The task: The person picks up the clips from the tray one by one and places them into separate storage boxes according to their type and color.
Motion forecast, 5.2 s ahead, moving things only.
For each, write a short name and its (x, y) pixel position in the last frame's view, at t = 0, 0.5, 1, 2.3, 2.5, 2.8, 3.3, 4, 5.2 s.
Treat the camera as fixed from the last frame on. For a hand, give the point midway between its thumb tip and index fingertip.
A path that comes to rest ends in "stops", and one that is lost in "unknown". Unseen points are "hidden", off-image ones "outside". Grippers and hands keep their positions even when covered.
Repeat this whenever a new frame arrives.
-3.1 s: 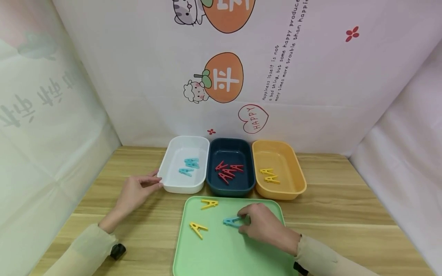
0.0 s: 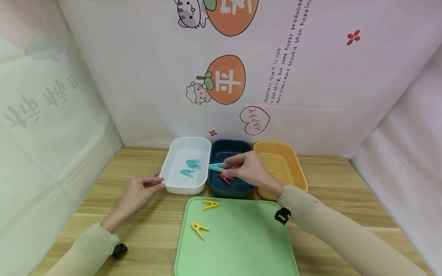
light blue clip: (218, 167) (205, 160) (194, 157) (190, 170) stops
right hand: (228, 169) (216, 162) (203, 157) (195, 158) (196, 163) (204, 179) (226, 200) (226, 217) (211, 212)

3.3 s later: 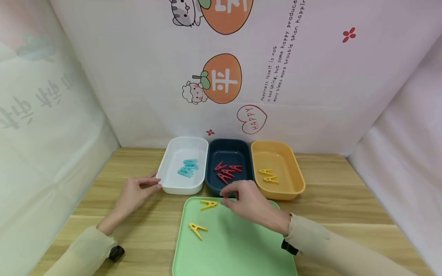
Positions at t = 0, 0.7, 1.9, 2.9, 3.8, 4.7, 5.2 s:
yellow clip: (209, 204) (209, 204) (208, 206) (223, 216) (237, 235) stops
right hand: (224, 200) (224, 217) (209, 212) (222, 222) (239, 229) (239, 232) (245, 236)

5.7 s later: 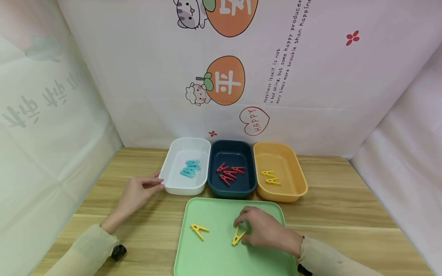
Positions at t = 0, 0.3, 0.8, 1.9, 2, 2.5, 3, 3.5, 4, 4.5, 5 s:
yellow clip: (238, 237) (241, 233) (244, 232) (246, 229) (246, 229) (245, 226) (246, 227) (248, 218) (257, 198) (269, 176) (274, 164)
right hand: (243, 236) (249, 234) (253, 233) (256, 230) (256, 229) (255, 226) (254, 228) (258, 220) (268, 199) (280, 176) (283, 165)

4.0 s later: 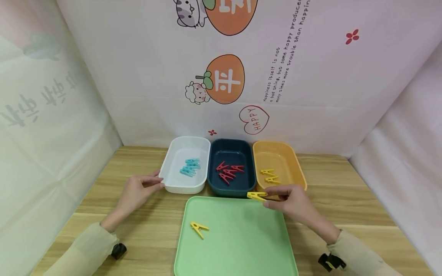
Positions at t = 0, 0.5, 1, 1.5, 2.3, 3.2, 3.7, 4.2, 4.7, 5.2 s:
yellow clip: (256, 196) (268, 174) (274, 163) (272, 161) (268, 161) (267, 165) stops
right hand: (267, 197) (279, 175) (283, 164) (280, 161) (277, 162) (279, 161) (280, 176) (277, 194) (268, 209) (260, 218)

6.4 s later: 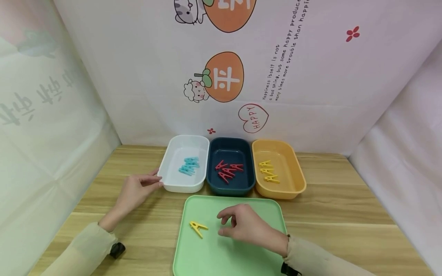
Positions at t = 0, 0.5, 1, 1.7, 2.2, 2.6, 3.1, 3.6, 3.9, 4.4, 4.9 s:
yellow clip: (197, 227) (197, 227) (197, 227) (196, 228) (204, 227) (214, 227) (221, 226) (230, 226) (236, 226) (247, 228) (249, 228)
right hand: (221, 227) (210, 230) (202, 232) (202, 235) (213, 233) (222, 232) (232, 230) (240, 230) (246, 229) (256, 230) (259, 231)

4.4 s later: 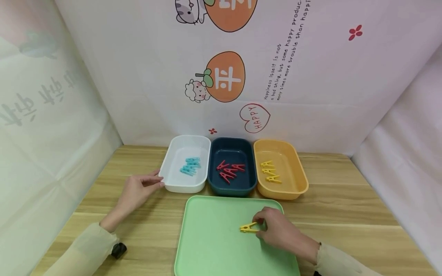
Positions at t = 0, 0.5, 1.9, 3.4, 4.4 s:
yellow clip: (249, 228) (251, 229) (255, 221) (276, 166) (275, 165)
right hand: (258, 231) (261, 232) (264, 219) (285, 167) (283, 164)

